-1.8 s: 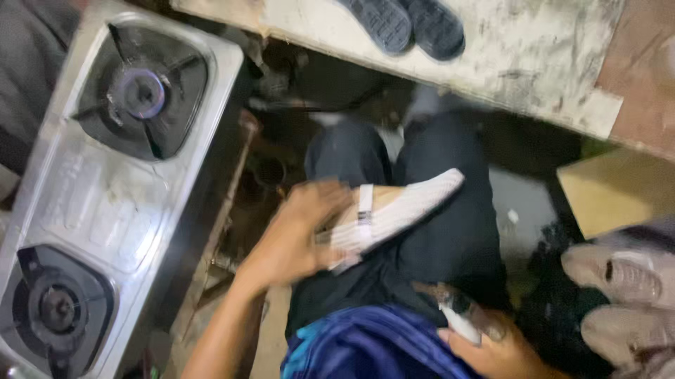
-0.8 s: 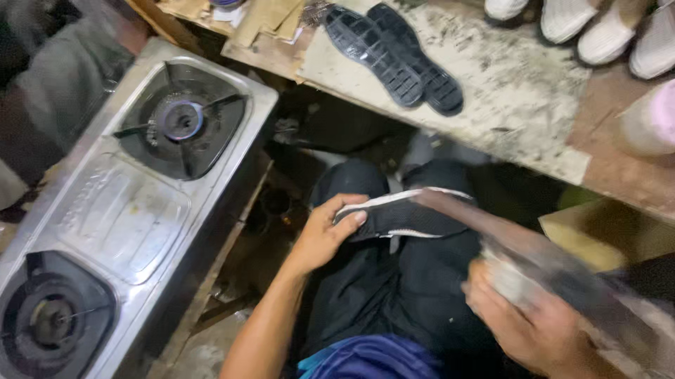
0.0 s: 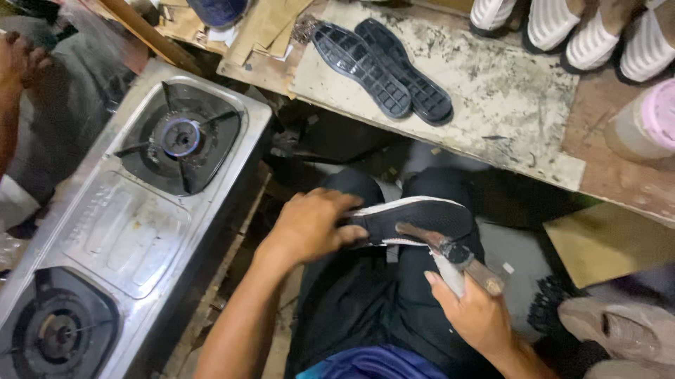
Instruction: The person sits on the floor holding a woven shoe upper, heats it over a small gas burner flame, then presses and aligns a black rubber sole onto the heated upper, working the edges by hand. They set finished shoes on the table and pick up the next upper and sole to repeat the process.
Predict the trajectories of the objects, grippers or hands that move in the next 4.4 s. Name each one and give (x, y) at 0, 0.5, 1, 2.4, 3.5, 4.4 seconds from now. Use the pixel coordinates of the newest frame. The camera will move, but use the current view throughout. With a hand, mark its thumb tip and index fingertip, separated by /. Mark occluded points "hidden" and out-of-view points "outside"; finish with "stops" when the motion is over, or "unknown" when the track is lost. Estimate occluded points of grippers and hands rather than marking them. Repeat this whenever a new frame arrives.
hammer with white wrapped handle: (452, 266) (602, 367) (459, 279) (424, 274) (419, 279) (440, 268)
left hand: (361, 234)/(355, 197) (401, 252)/(409, 186) (403, 252)/(402, 187) (398, 252)/(396, 187) (390, 251)/(392, 191) (390, 252)/(391, 190)
right hand: (429, 279)/(440, 263) (554, 359)/(540, 330) (433, 282)/(447, 265) (413, 280)/(430, 257) (408, 285)/(423, 259) (414, 284)/(427, 275)

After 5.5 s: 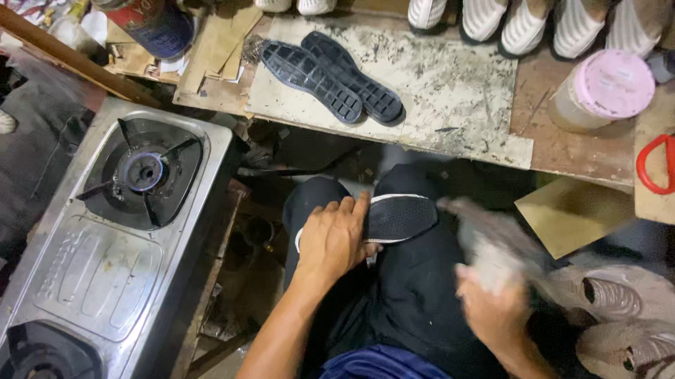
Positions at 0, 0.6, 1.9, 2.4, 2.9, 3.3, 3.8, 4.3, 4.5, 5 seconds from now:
white woven shoe with black sole: (373, 220) (365, 215) (372, 207) (373, 210) (375, 212) (419, 246) (377, 261) (379, 259) stops
hammer with white wrapped handle: (494, 258) (459, 224) (448, 270) (492, 140) (508, 132) (510, 143) stops
left hand: (375, 250)/(365, 190) (337, 248)/(308, 206) (338, 233)/(319, 200) (340, 239)/(321, 205) (340, 236)/(323, 209) (363, 264)/(352, 227) (366, 259)/(368, 229) (371, 262)/(371, 229) (374, 266)/(369, 230) (380, 267)/(366, 227)
right hand: (465, 262)/(471, 264) (454, 259)/(462, 246) (390, 278)/(391, 266) (482, 166)/(506, 140) (500, 171)/(520, 140) (456, 232)/(463, 205) (432, 218)/(419, 214) (435, 227)/(430, 219) (424, 231)/(422, 221) (408, 233)/(412, 223)

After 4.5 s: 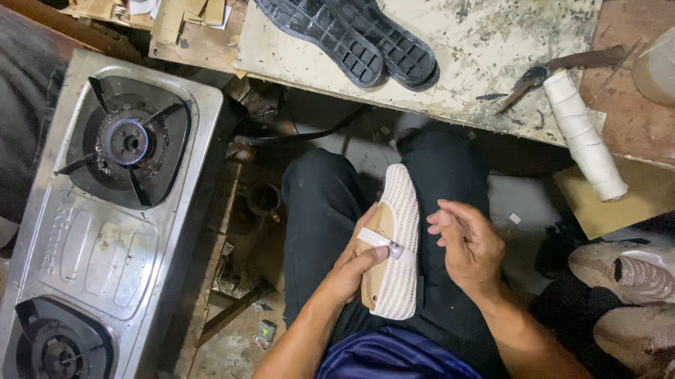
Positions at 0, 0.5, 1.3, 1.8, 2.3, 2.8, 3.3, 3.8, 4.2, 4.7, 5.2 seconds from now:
left hand: (383, 252)/(378, 207) (389, 254)/(375, 205) (391, 254)/(375, 205) (390, 254)/(374, 205) (390, 253)/(373, 205) (391, 254)/(374, 205) (390, 254)/(373, 205) (389, 254)/(373, 206) (389, 254)/(372, 205) (370, 239)/(375, 205) (358, 250)/(362, 209)
right hand: (443, 216)/(441, 203) (424, 219)/(429, 207) (416, 222)/(421, 211) (415, 223)/(419, 213) (413, 223)/(417, 213) (412, 226)/(417, 215) (411, 224)/(418, 215) (411, 225)/(417, 215) (413, 228)/(417, 217) (446, 241)/(443, 229) (410, 262)/(417, 231)

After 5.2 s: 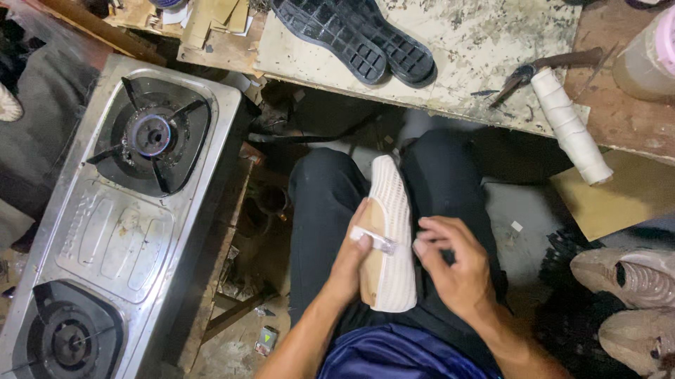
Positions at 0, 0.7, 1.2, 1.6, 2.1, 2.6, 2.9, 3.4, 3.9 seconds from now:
white woven shoe with black sole: (387, 235) (389, 241) (408, 264) (405, 262) (405, 262) (406, 263) (406, 253) (418, 258) (397, 210)
hammer with white wrapped handle: (561, 109) (561, 109) (559, 97) (538, 283) (504, 325) (502, 315) (501, 298) (488, 330) (454, 310)
left hand: (367, 235)/(370, 200) (383, 269)/(372, 219) (405, 271)/(401, 239) (404, 266)/(401, 237) (407, 274)/(399, 244) (406, 270)/(404, 243) (409, 258)/(403, 234) (405, 287)/(402, 233) (359, 247)/(341, 198)
right hand: (415, 247)/(422, 217) (432, 308)/(425, 258) (566, 119)/(583, 89) (553, 284)/(558, 222) (454, 321)/(447, 308) (466, 294)/(452, 285) (447, 284)/(445, 274) (459, 344)/(466, 331) (434, 322)/(431, 291)

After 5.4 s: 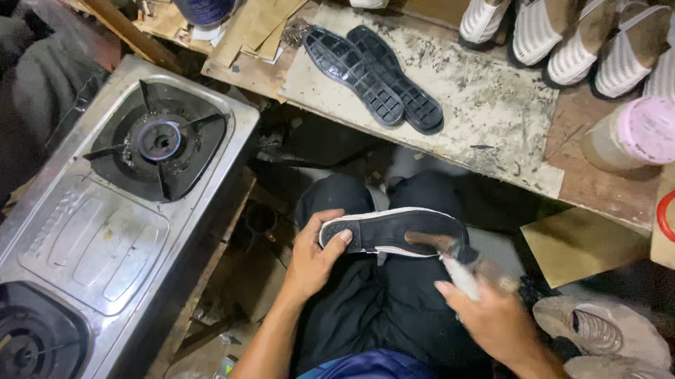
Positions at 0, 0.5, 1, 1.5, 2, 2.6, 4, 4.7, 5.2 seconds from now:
white woven shoe with black sole: (392, 233) (389, 234) (389, 234) (384, 236) (384, 237) stops
hammer with white wrapped handle: (460, 272) (530, 307) (577, 325) (447, 283) (451, 277) (456, 275) (460, 265) stops
left hand: (347, 235)/(341, 216) (342, 240)/(337, 220) (342, 238)/(337, 218) (336, 244)/(330, 220) (336, 245)/(330, 220) (336, 247)/(329, 220) stops
right hand: (441, 304)/(443, 282) (493, 303)/(500, 276) (539, 318)/(551, 291) (423, 288)/(433, 272) (426, 284)/(436, 267) (428, 280)/(437, 263) (434, 277)/(440, 259) stops

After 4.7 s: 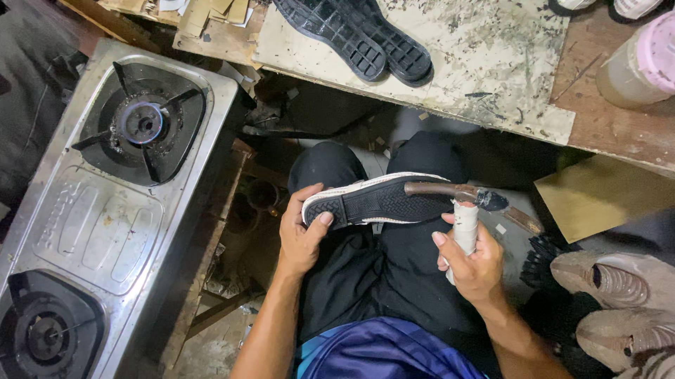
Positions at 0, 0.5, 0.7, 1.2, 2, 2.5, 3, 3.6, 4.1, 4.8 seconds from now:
hammer with white wrapped handle: (465, 223) (468, 223) (469, 222) (468, 220) (468, 221) (470, 222) (469, 225) (464, 224) (583, 337) (437, 244)
right hand: (439, 236)/(444, 219) (441, 236)/(446, 219) (442, 235)/(447, 219) (442, 233)/(445, 217) (442, 235)/(446, 217) (444, 234)/(447, 217) (443, 237)/(447, 220) (438, 238)/(446, 219) (525, 333)/(520, 314) (422, 266)/(439, 263)

